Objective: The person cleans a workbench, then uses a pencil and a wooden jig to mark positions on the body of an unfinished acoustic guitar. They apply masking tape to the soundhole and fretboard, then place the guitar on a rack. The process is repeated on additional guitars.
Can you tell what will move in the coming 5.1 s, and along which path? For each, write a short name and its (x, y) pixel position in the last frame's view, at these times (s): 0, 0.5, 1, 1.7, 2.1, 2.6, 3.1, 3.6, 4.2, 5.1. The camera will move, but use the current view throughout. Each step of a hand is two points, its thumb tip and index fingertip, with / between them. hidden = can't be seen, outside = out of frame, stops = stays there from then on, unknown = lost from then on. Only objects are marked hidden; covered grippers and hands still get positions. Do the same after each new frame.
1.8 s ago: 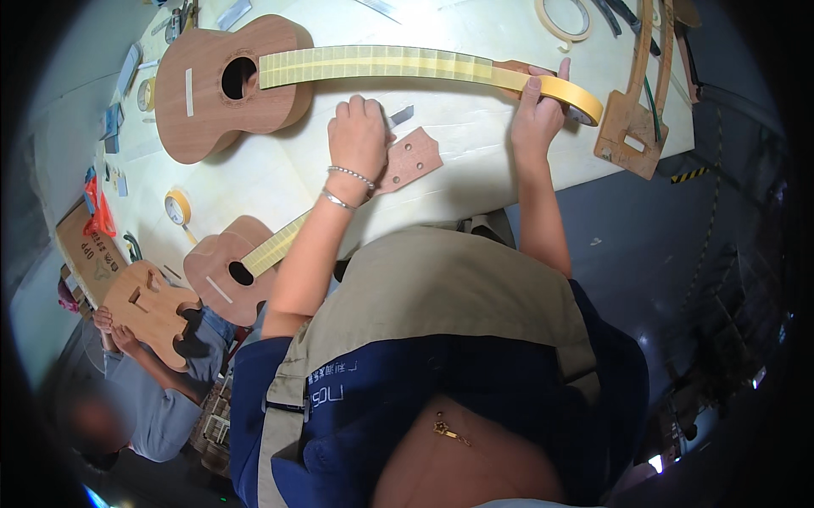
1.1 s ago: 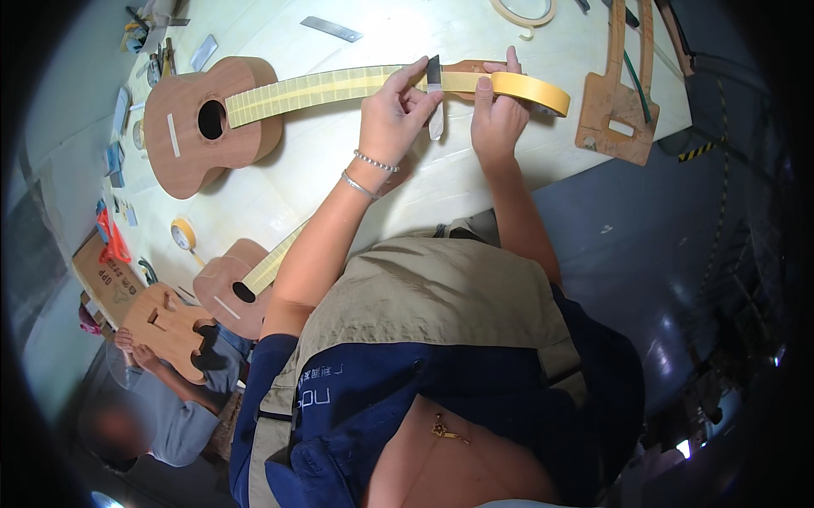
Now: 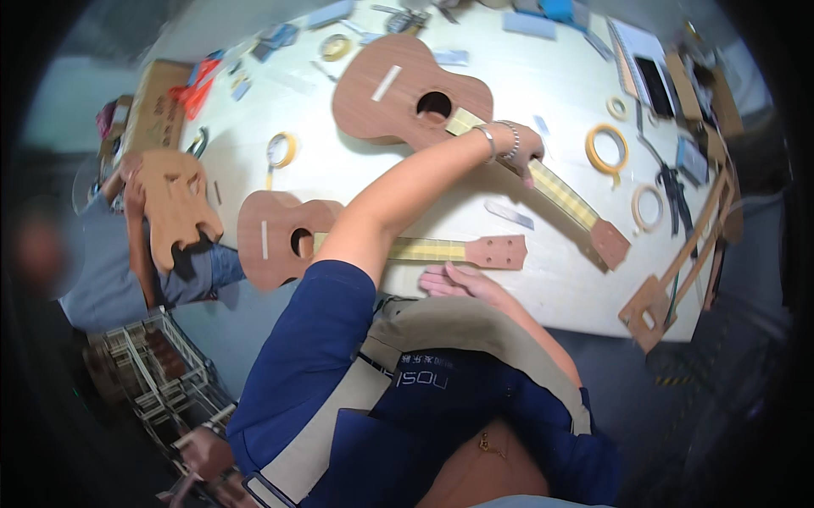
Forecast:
ukulele with yellow-taped fretboard: (452, 119) (295, 128) (278, 204) (284, 172) (249, 285) (214, 425) (218, 483) (248, 495) (248, 498) hidden
ukulele with yellow-taped fretboard: (318, 244) (370, 293) (232, 281) (287, 216) (243, 287) (190, 411) (200, 472) (230, 481) (233, 487) hidden
ukulele with dark fretboard: hidden hidden hidden hidden hidden hidden hidden (190, 464) (184, 452) (235, 406)
ukulele with dark fretboard: hidden hidden (205, 456) (205, 456) (205, 456) (205, 456) (205, 456) (205, 456) (203, 460) (261, 422)
left hand: (529, 187)/(534, 160) (298, 43)/(275, 24) (189, 152)/(173, 134) (249, 194)/(206, 140) (186, 323)/(157, 306) (235, 464)/(229, 484) (252, 481)/(255, 494) (239, 465)/(226, 468) (241, 462)/(229, 466) (238, 411)/(225, 407)
right hand: (448, 263)/(433, 269) (551, 248)/(550, 219) (183, 115)/(178, 88) (177, 158)/(188, 108) (126, 322)/(117, 289) (167, 450)/(156, 443) (186, 502)/(184, 504) outside (193, 474)/(182, 469) (219, 434)/(204, 420)

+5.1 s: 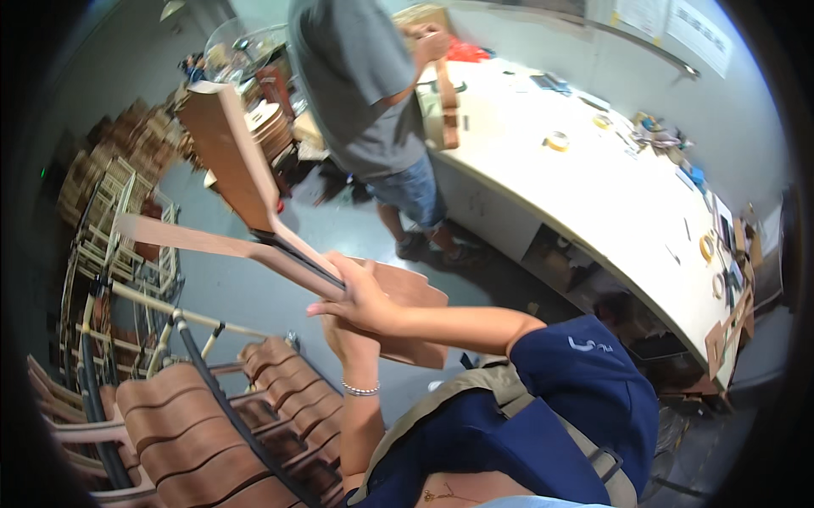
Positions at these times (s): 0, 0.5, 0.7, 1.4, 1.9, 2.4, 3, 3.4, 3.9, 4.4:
ukulele with dark fretboard: (388, 286) (625, 237) (690, 212) (701, 210) (725, 261) (688, 278) (691, 270) stops
ukulele with dark fretboard: (388, 340) (587, 252) (666, 210) (680, 180) (628, 210) (641, 213) stops
small blade with white handle: (674, 255) (674, 255) (674, 255) (674, 255) (674, 255) (668, 255) (659, 233) stops
slotted wooden jig: (720, 340) (720, 340) (720, 340) (720, 340) (720, 340) (720, 340) (720, 340) (715, 340) (708, 291) (689, 272)
green pencil: hidden hidden (725, 337) (725, 337) hidden hidden hidden (720, 342) (727, 299) (708, 276)
left hand: (371, 300)/(348, 282) (627, 218)/(625, 193) (696, 184)/(689, 171) (688, 163)/(686, 151) (642, 165)/(639, 179) (656, 259)/(656, 250) (663, 256)/(657, 245) (665, 303)/(665, 280) (679, 318)/(671, 286) (669, 348)/(677, 301)
right hand: (310, 308)/(315, 263) (654, 252)/(669, 214) (692, 231)/(711, 198) (703, 201)/(712, 189) (733, 229)/(723, 244) (690, 244)/(681, 255) (715, 344)/(718, 337) (699, 356)/(710, 348) (702, 321)/(711, 306) (685, 296)/(692, 288)

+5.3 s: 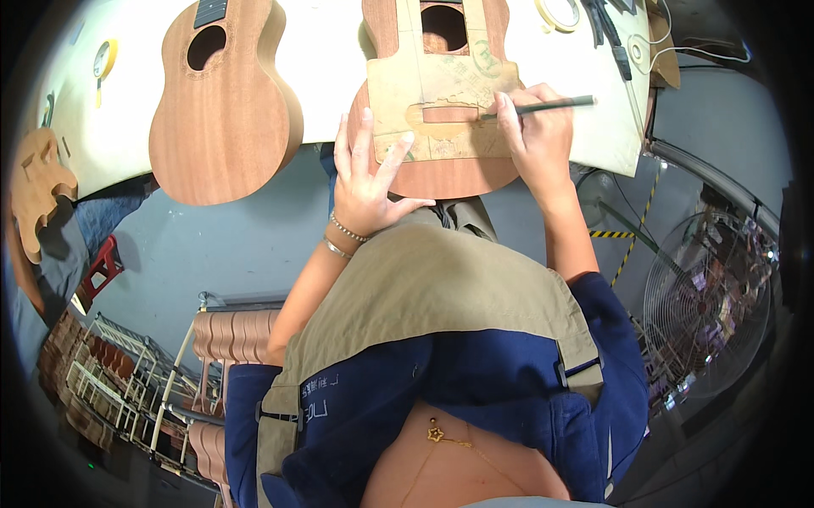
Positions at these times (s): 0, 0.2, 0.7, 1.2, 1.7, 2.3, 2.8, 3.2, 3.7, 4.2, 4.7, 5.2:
ukulele with dark fretboard: (441, 25) (441, 25) (461, 15) (449, 9) stops
slotted wooden jig: (443, 66) (453, 65) (454, 37) (208, 28) (191, 67) (200, 80) (201, 81) (190, 56) (625, 143) (610, 101) stops
green pencil: (539, 107) (507, 106) (589, 93) (272, 44) (222, 108) (214, 156) (221, 146) (283, 78) (632, 233) (622, 92) (613, 112) (613, 112)
cream masking tape roll: (558, 11) (558, 11) (558, 11) (558, 11) (558, 11) (558, 11) (558, 11) (558, 11) (558, 11) (558, 11) (558, 1) (572, 94)
left hand: (433, 200)/(414, 136) (433, 201)/(418, 136) (334, 181)/(297, 110) (201, 180)/(170, 124) (222, 201)/(190, 136) (220, 202)/(196, 140) (222, 201)/(196, 138) (217, 196)/(174, 131) (183, 157)/(136, 103) (286, 137)/(227, 85) (384, 105)/(376, 78) (509, 98)/(493, 95)
right hand: (491, 103)/(488, 109) (493, 93)/(485, 101) (552, 58)/(576, 78) (290, 20)/(310, 26) (233, 107)/(224, 75) (213, 131)/(210, 129) (249, 90)/(248, 93) (280, 49)/(300, 67) (632, 190)/(633, 211) (617, 94)/(617, 91) outside (527, 104)/(555, 74)

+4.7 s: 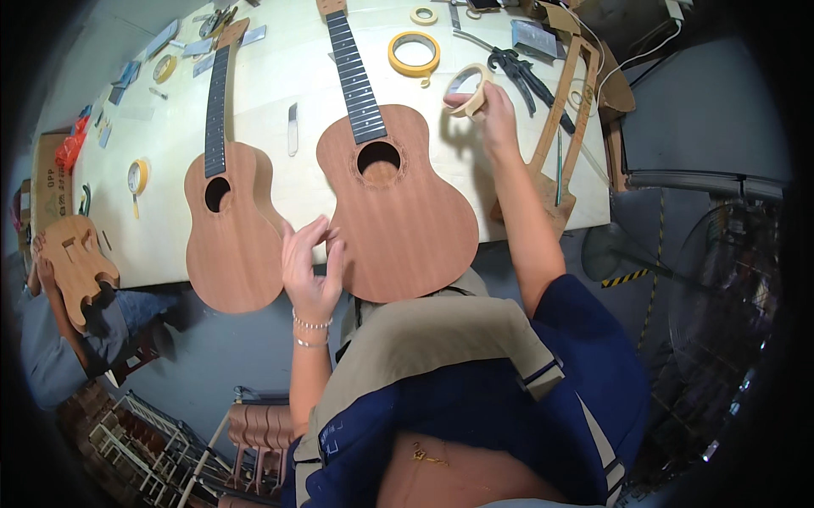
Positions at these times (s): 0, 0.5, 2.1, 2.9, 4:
small blade with white handle: (293, 130) (293, 130) (290, 118) (428, 249) (156, 253)
cream masking tape roll: (467, 90) (470, 190) (480, 209) (473, 205) (240, 243)
left hand: (336, 241)/(326, 223) (418, 215)/(410, 214) (290, 129)/(274, 130) (421, 232)/(417, 237) (227, 265)/(227, 261)
right hand: (474, 85)/(469, 83) (431, 216)/(448, 181) (443, 213)/(432, 201) (435, 220)/(429, 208) (228, 262)/(221, 238)

